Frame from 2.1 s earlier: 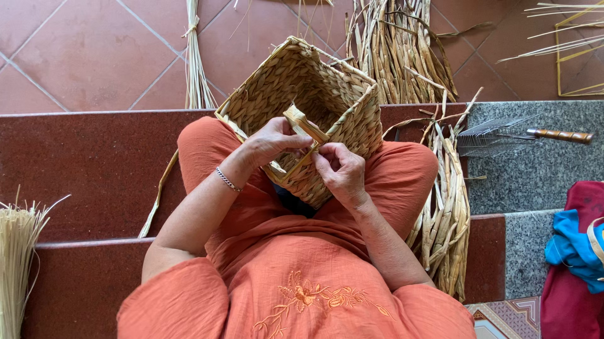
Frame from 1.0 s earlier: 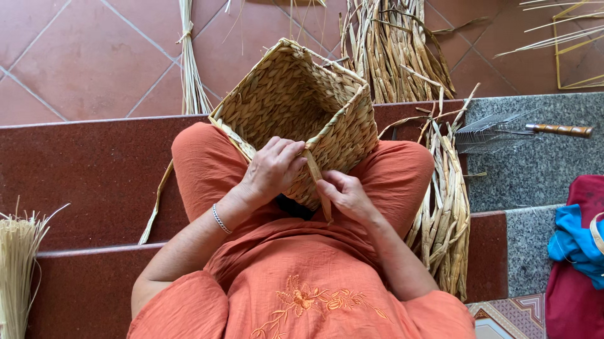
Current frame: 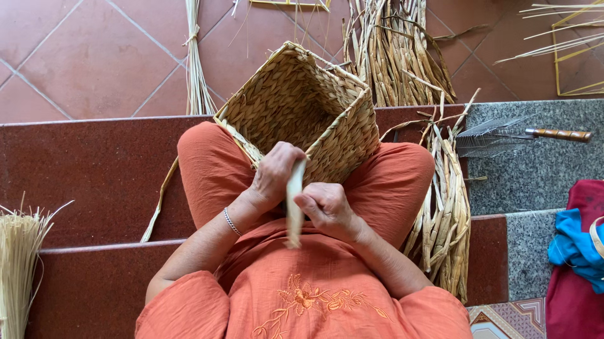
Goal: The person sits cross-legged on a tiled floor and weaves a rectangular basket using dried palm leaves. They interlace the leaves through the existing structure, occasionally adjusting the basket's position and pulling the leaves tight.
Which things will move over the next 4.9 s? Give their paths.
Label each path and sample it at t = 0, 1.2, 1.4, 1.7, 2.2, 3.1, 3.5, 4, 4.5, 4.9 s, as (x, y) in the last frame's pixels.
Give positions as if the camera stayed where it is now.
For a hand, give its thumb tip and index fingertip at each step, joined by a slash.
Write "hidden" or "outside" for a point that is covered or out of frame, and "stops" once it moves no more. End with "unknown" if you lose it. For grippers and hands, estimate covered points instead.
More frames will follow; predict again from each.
woven rectangular basket: (300, 115) (302, 114) (302, 114) (301, 114) (300, 115) (299, 115) (299, 114) (298, 113) (302, 110) (313, 111)
dried leaf strip: (295, 200) (288, 134) (292, 144) (293, 142) (294, 145) (315, 186) (313, 191) (307, 198) (309, 193) (341, 171)
left hand: (308, 155)/(306, 148) (283, 129)/(290, 133) (294, 153)/(295, 143) (299, 158)/(300, 146) (302, 158)/(302, 151) (297, 158)/(307, 145) (303, 171)/(300, 151) (301, 163)/(295, 165) (301, 160)/(296, 161) (325, 141)/(324, 136)
right hand: (297, 198)/(305, 208) (311, 164)/(320, 134) (313, 165)/(322, 132) (312, 164)/(324, 129) (308, 165)/(312, 160) (331, 212)/(334, 214) (326, 197)/(323, 196) (302, 195)/(308, 203) (304, 194)/(312, 204) (342, 165)/(338, 179)

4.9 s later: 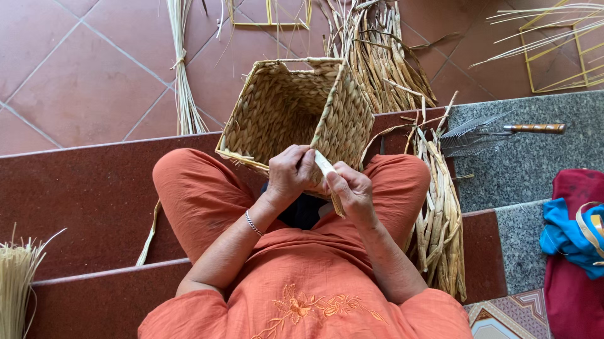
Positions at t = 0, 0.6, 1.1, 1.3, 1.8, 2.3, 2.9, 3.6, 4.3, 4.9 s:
dried leaf strip: (329, 179) (275, 141) (279, 139) (278, 143) (291, 140) (291, 147) (293, 147) (317, 180) (313, 184) (282, 159)
left hand: (311, 150)/(310, 146) (302, 149)/(307, 155) (272, 135)/(253, 105) (272, 151)/(270, 129) (286, 138)/(290, 137) (297, 156)/(294, 146) (296, 154)/(303, 141) (302, 165)/(304, 152) (302, 165)/(300, 159) (286, 163)/(286, 140)
right hand: (329, 173)/(327, 187) (325, 149)/(316, 138) (307, 165)/(307, 131) (309, 164)/(307, 129) (311, 165)/(315, 125) (311, 166)/(311, 160) (307, 168)/(310, 159) (340, 209)/(338, 205) (314, 195)/(321, 202) (303, 164)/(299, 149)

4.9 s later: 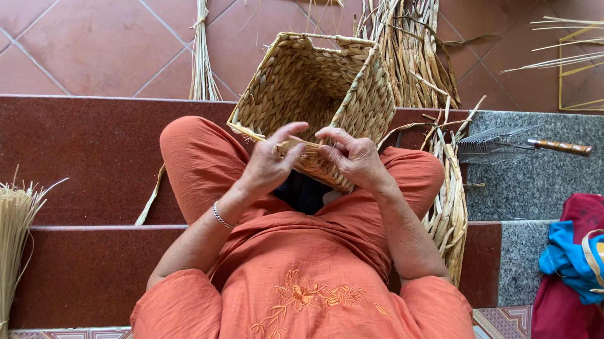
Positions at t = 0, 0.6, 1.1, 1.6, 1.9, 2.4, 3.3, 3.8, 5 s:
woven rectangular basket: (313, 105) (315, 101) (313, 100) (313, 101) (313, 102) (313, 101) (311, 102) (309, 102) (293, 122)
dried leaf strip: (300, 142) (304, 143) (312, 142) (314, 145) (319, 153) (326, 172) (316, 168) (302, 151) (352, 123)
left hand: (303, 147)/(307, 123) (283, 136)/(286, 133) (313, 145)/(313, 138) (310, 149)/(314, 135) (307, 152)/(314, 138) (320, 151)/(312, 153) (309, 184)/(311, 148) (299, 149)/(298, 142) (339, 136)/(337, 128)
right hand: (320, 150)/(319, 134) (322, 158)/(321, 127) (323, 158)/(337, 130) (321, 162)/(324, 153) (332, 164)/(331, 167) (359, 165)/(339, 179) (309, 181)/(321, 190) (315, 177)/(349, 141) (358, 139)/(367, 118)

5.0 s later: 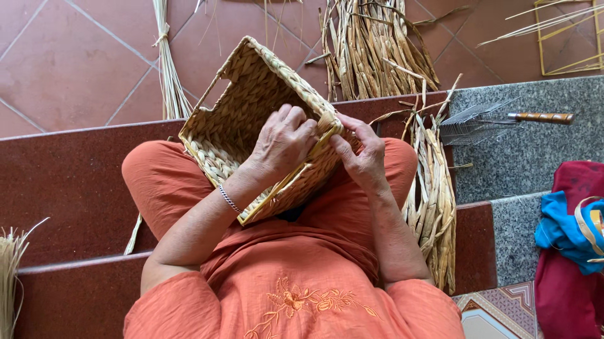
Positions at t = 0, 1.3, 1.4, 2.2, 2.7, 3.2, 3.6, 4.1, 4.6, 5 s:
woven rectangular basket: (266, 130) (260, 131) (260, 130) (259, 127) stops
dried leaf strip: (325, 123) (311, 128) (310, 127) (317, 140) (315, 140) (317, 147) (304, 136) (307, 137) (310, 139) (312, 137)
left hand: (314, 138)/(310, 131) (303, 138)/(303, 132) (298, 136)/(301, 131) (309, 151)/(308, 136) (305, 148)/(302, 132) (312, 160)/(314, 142) (299, 141)/(301, 140) (302, 138)/(301, 132) (303, 143)/(307, 135) (304, 141)/(304, 138)
right hand: (333, 138)/(339, 117) (318, 146)/(331, 131) (315, 146)/(329, 135) (331, 154)/(332, 153) (319, 147)/(321, 165) (316, 155)/(324, 163) (315, 143)/(317, 130) (314, 149)/(321, 131) (317, 150)/(327, 139) (317, 149)/(319, 144)

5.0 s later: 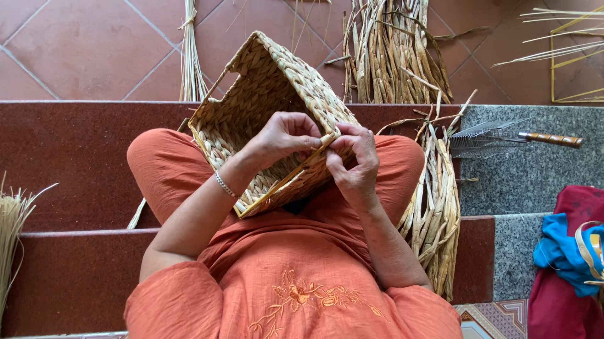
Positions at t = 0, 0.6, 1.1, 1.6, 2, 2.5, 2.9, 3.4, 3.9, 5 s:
woven rectangular basket: (272, 122) (266, 120) (256, 123) (257, 136) (270, 135) (275, 129) (273, 128) (270, 126) (278, 120) (274, 114)
dried leaf strip: (141, 207) (141, 207) (141, 207) (147, 186) (156, 196) (124, 160) (208, 103) (328, 135) (391, 144) (350, 153)
left hand: (319, 141)/(319, 138) (321, 150)/(320, 142) (309, 164)/(302, 136) (171, 196)/(161, 193) (173, 212)/(166, 204) (116, 149)/(107, 140) (212, 117)/(211, 103) (310, 147)/(313, 150) (314, 167)/(313, 178) (320, 148)/(318, 137)
right hand: (332, 150)/(335, 146) (324, 154)/(331, 151) (332, 143)/(346, 147) (325, 141)/(339, 146) (335, 139)/(346, 138) (335, 145)/(347, 145) (341, 145)/(342, 143) (355, 150)/(346, 134) (466, 115)/(451, 113) (355, 159)/(351, 154)

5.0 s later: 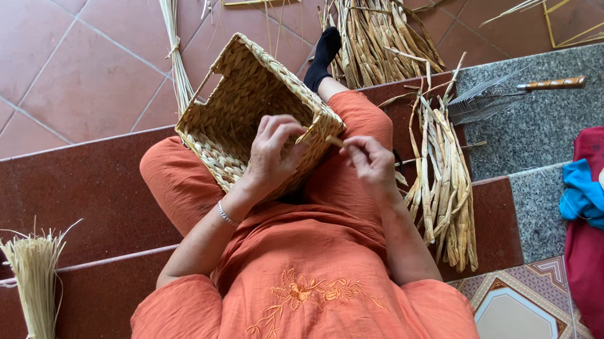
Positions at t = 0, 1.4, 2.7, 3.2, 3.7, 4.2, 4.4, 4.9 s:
dried leaf strip: (337, 142) (374, 164) (377, 167) (377, 164) (328, 136) (325, 155) (319, 166) (278, 144)
left hand: (306, 142)/(301, 132) (306, 128)/(303, 127) (310, 123)/(313, 123) (293, 121)/(295, 122) (318, 135)/(313, 116) (318, 135)/(313, 136) (314, 144)/(312, 133) (296, 113)/(310, 130)
right hand: (347, 148)/(343, 143) (324, 132)/(327, 132) (322, 131)/(327, 134) (321, 131)/(328, 135) (337, 145)/(339, 140) (324, 166)/(333, 177) (315, 175)/(320, 182) (323, 136)/(331, 112)

